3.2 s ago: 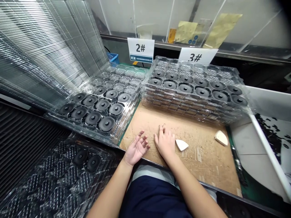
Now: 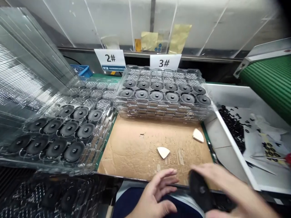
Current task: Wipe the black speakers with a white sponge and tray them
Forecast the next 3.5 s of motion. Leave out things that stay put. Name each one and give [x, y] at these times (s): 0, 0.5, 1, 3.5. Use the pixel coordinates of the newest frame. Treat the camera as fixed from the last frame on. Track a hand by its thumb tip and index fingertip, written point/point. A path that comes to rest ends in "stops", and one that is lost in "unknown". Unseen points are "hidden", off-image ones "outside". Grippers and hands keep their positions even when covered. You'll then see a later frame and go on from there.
white wedge sponge: [163, 152] [163, 152] [163, 150] [173, 183]
black oval speaker: [201, 190] [152, 178] [153, 169] [164, 205]
left hand: [174, 209]/[172, 172] [150, 182]/[151, 163] [149, 176]/[150, 157] [165, 206]/[170, 175]
right hand: [199, 190]/[194, 164] [159, 178]/[157, 157] [163, 153]/[159, 148] [178, 189]/[163, 189]

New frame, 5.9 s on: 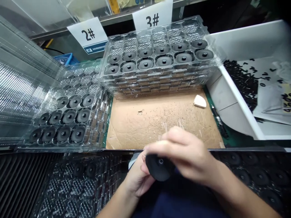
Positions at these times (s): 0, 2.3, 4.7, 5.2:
black oval speaker: [160, 165] [147, 151] [144, 153] hidden
left hand: [154, 165]/[165, 146] [142, 161]/[143, 133] [131, 156]/[147, 139] unknown
right hand: [165, 154]/[149, 154] [157, 142]/[143, 134] [164, 141]/[157, 141] [149, 148]/[137, 151]

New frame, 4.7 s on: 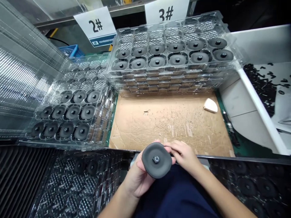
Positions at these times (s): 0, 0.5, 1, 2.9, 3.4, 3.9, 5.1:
white wedge sponge: hidden hidden [153, 136] [153, 145] [180, 146] [183, 145] [150, 148]
black oval speaker: [156, 160] hidden hidden hidden [160, 157] [156, 156] [162, 179]
right hand: [172, 145]/[164, 144] [165, 157]/[149, 158] [171, 149]/[155, 147] [174, 156]/[157, 153] [179, 149]/[172, 140] [183, 146]/[174, 138] [169, 156]/[154, 152]

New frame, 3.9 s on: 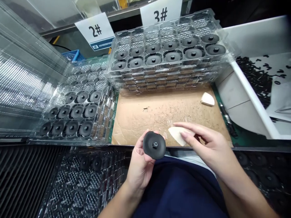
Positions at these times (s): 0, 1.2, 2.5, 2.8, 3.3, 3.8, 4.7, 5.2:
white wedge sponge: [178, 134] [148, 137] [170, 124] stops
black oval speaker: [154, 145] [159, 164] outside outside outside [145, 125] [201, 27] [201, 27]
left hand: [156, 156]/[148, 132] [150, 173]/[164, 148] outside unknown
right hand: [178, 134]/[170, 128] [163, 140]/[151, 139] [189, 148]/[183, 147] [216, 198]/[206, 194] outside [156, 107]/[151, 109] [159, 100]/[152, 100] [154, 99]/[154, 100]

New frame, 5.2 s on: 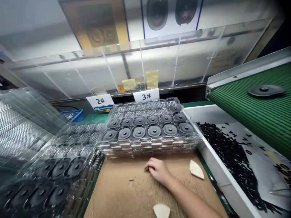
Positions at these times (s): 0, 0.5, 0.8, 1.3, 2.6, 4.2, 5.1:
white wedge sponge: [161, 211] [161, 211] [161, 211] [161, 211] [162, 216] outside hidden
black oval speaker: [266, 90] [266, 90] [266, 90] [257, 90] outside outside outside
right hand: [143, 169]/[145, 169] [168, 177]/[164, 168] [216, 120]/[218, 117] [236, 87]/[252, 81] outside/[158, 210] outside outside

